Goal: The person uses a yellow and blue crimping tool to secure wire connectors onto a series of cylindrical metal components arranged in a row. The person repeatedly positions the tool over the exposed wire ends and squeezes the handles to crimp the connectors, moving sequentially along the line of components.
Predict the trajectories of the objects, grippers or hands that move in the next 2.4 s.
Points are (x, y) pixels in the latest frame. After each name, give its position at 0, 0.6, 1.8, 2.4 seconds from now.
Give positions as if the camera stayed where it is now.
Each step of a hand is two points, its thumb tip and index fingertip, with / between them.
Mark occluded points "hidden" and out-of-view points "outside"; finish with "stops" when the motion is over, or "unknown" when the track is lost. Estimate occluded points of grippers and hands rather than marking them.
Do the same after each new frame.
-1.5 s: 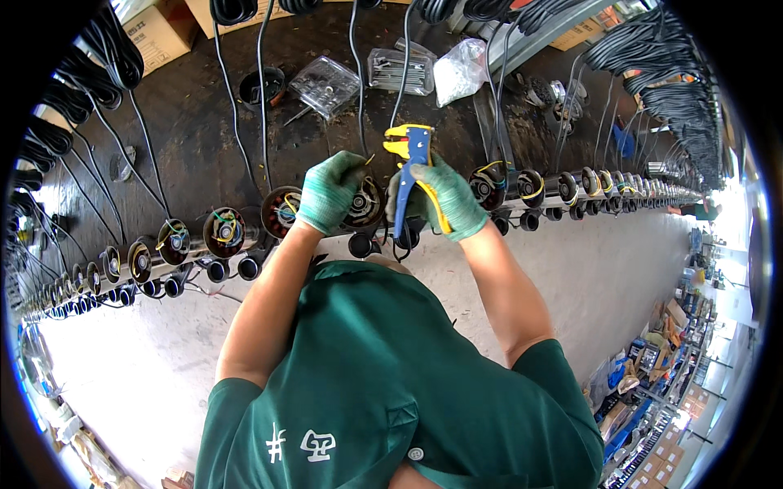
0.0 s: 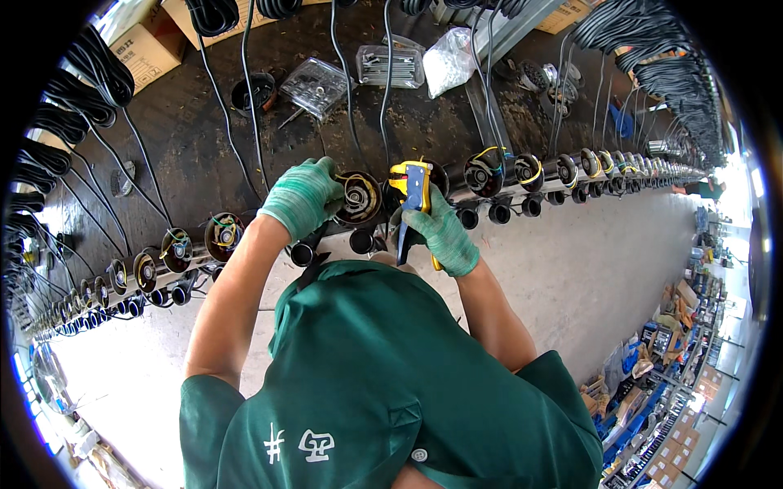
yellow and blue crimping tool: (415, 196) (423, 193) (396, 176) (391, 159)
thin yellow lead wire: (350, 185) (376, 186) (360, 166) (354, 157)
left hand: (333, 207)/(336, 194) (366, 161)/(365, 151) (356, 172)/(358, 163) (351, 166)/(351, 159)
right hand: (404, 215)/(407, 177) (411, 214)/(412, 178) (395, 194)/(384, 169) (391, 168)/(378, 155)

